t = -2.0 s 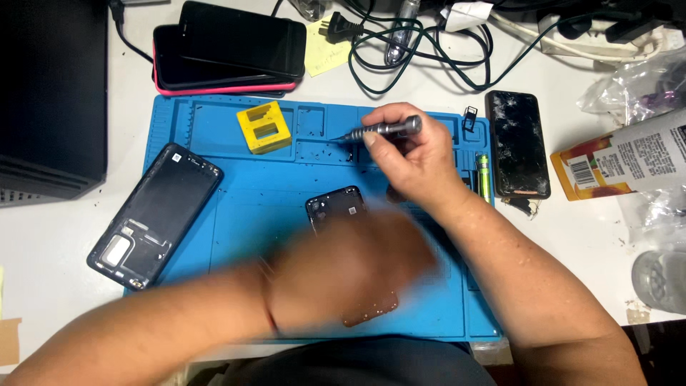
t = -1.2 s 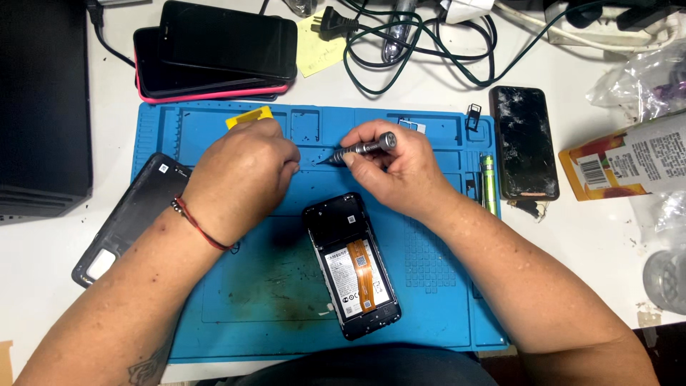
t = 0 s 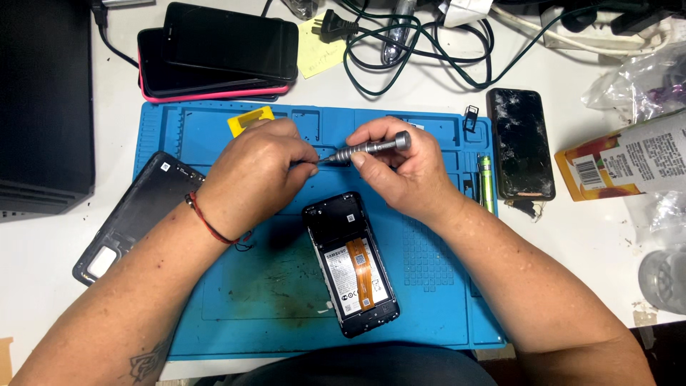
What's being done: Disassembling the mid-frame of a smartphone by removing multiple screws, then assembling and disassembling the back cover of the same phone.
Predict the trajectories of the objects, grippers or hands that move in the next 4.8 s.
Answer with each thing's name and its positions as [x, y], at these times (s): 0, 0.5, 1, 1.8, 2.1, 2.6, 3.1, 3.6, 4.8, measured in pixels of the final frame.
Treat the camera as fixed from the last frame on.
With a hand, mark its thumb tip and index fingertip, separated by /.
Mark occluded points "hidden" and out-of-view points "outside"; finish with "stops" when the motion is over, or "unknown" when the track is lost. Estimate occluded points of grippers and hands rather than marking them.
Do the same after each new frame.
silver precision screwdriver: [367, 150] [364, 160] [395, 151] [414, 201] [409, 202] [407, 209] [404, 213] [397, 207] [398, 190]
left hand: [306, 166]/[311, 162] [308, 167]/[310, 169] [321, 182]/[324, 175] [339, 237]/[338, 239] [337, 237]/[338, 238] [341, 235]/[335, 233] [397, 229]/[421, 204] [398, 216]/[417, 203] [379, 199]/[401, 169]
right hand: [354, 154]/[353, 140] [346, 163]/[348, 151] [375, 155]/[371, 146] [400, 199]/[398, 194] [394, 200]/[392, 195] [386, 210]/[387, 200] [388, 217]/[390, 201] [382, 222]/[382, 188] [382, 208]/[391, 196]

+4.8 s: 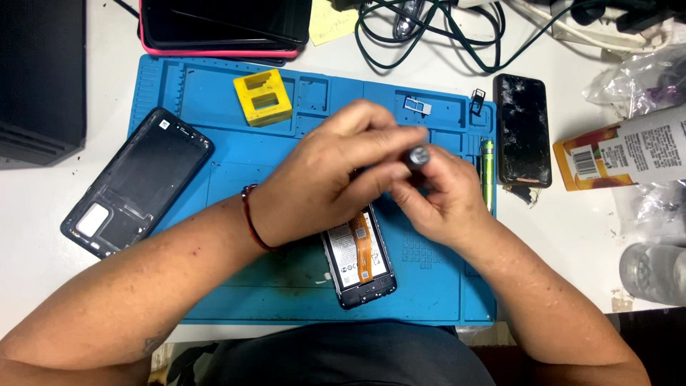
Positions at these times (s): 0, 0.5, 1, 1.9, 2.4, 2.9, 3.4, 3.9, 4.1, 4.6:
silver precision screwdriver: [411, 161] [413, 161] [410, 164] [411, 171] [406, 173] [401, 177] [394, 166] [386, 165] [398, 174] hidden
left hand: [394, 166]/[418, 136] [357, 185]/[370, 187] [356, 185]/[369, 190] [356, 184]/[365, 188] [387, 173]/[405, 156] [404, 187]/[395, 179] [399, 181]/[400, 170] [387, 179]/[403, 160] [399, 179]/[409, 167] [399, 179]/[415, 177]
right hand: [390, 181]/[399, 169] [395, 171]/[409, 154] [394, 174]/[401, 156] [392, 181]/[402, 163] [396, 187]/[398, 179] [377, 199]/[389, 164] [381, 185]/[383, 174] [379, 189]/[380, 174] [376, 190]/[387, 172] [381, 189]/[387, 177]

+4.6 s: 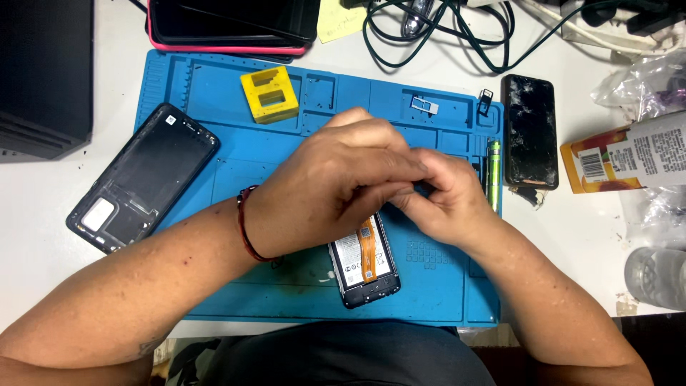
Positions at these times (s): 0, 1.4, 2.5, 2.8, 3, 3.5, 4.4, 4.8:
silver precision screwdriver: hidden hidden [421, 174] [426, 173] [423, 175] [405, 193] [398, 170] [410, 178]
left hand: [408, 180]/[425, 178] [401, 173]/[435, 172] [353, 193]/[354, 201] [351, 192]/[351, 200] [348, 190]/[351, 199] [347, 192]/[349, 200] [401, 185]/[402, 174] [400, 188]/[432, 164]
right hand: [387, 189]/[394, 177] [390, 189]/[393, 174] [390, 177]/[402, 166] [391, 176]/[402, 164] [388, 178]/[400, 167] [376, 194]/[376, 182] [369, 193]/[395, 174] [389, 195]/[397, 120]

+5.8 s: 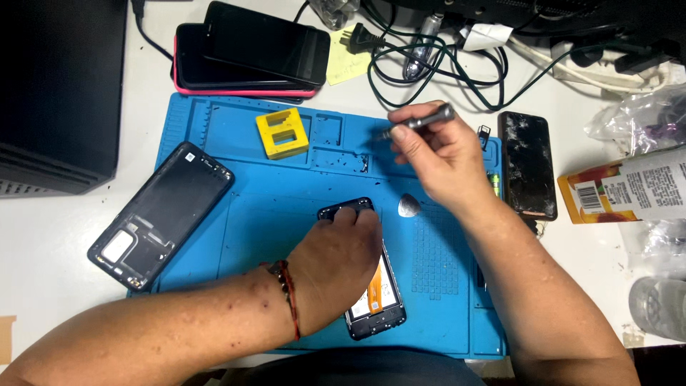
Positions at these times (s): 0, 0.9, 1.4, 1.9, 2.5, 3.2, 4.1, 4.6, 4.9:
silver precision screwdriver: [416, 124] [412, 137] [390, 133] [354, 139] [370, 139] [448, 218] [432, 215] stops
left hand: [363, 244]/[367, 243] [346, 270]/[367, 226] [352, 264]/[377, 219] [362, 244]/[368, 236] [367, 242]/[360, 239] [351, 243]/[354, 240] [341, 263]/[354, 238] [344, 269]/[354, 241] [348, 270]/[353, 243]
right hand: [393, 133]/[390, 119] [389, 142]/[390, 136] [379, 140]/[376, 122] [348, 144]/[344, 126] [363, 145]/[361, 127] [440, 216]/[431, 207] [424, 212]/[418, 204] stops

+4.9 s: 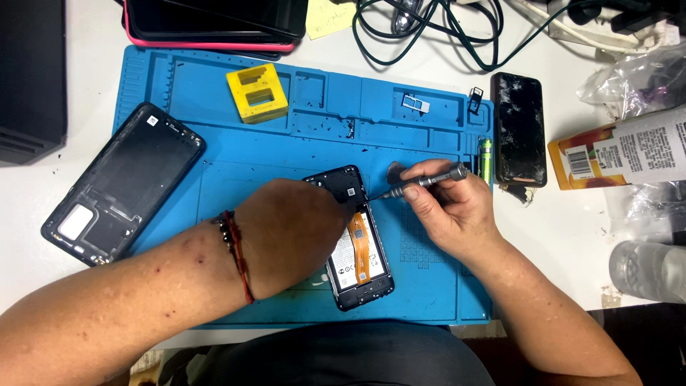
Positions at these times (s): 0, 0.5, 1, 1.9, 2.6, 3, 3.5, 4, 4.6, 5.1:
silver precision screwdriver: [420, 183] [418, 188] [417, 193] [405, 194] [405, 191] [411, 207] [411, 207] [416, 176] [412, 181] [420, 170]
left hand: [335, 243]/[339, 214] [343, 247]/[341, 221] [345, 248]/[340, 225] [404, 195]/[423, 195] [408, 201]/[424, 193] [411, 215]/[429, 203] [417, 221]/[441, 202] [347, 153]/[353, 102] [191, 241]/[130, 172] [167, 207]/[131, 164]
right hand: [409, 182]/[405, 173] [402, 189]/[403, 177] [397, 196]/[402, 185] [391, 212]/[397, 209] [416, 220]/[399, 149] [424, 211]/[413, 148] [393, 215]/[400, 188] [408, 189]/[413, 171] [404, 185]/[410, 157] [408, 176]/[413, 153]

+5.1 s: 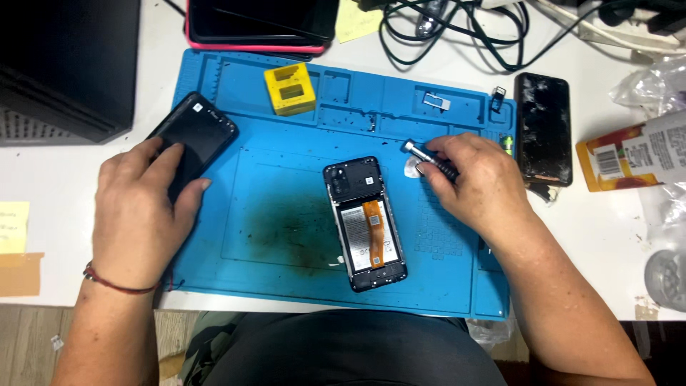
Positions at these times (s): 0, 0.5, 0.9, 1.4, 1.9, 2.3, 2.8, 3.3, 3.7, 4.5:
black phone back cover: [178, 158] [173, 154] [327, 197] [369, 216] [411, 151] [417, 142] [372, 230] [370, 232] [369, 236] [350, 225]
opened smartphone with exposed battery: [366, 224] [366, 224] [366, 224] [366, 224] [366, 224] [366, 224] [366, 224] [366, 224] [368, 239] [349, 228]
left hand: [205, 184]/[180, 146] [164, 173]/[158, 175] [297, 211]/[295, 196] [335, 234]/[321, 181] [344, 215]/[346, 167] [320, 126]/[324, 110] [362, 162]/[359, 139] [363, 174]/[363, 156] [373, 159]/[347, 163] [350, 141]/[322, 163]
right hand: [422, 167]/[428, 146] [420, 169]/[425, 148] [406, 182]/[409, 151] [384, 206]/[389, 151] [430, 168]/[490, 96] [505, 163]/[485, 106] [406, 282]/[360, 214] [394, 288]/[359, 207] [397, 286]/[358, 211] [371, 239]/[386, 241]

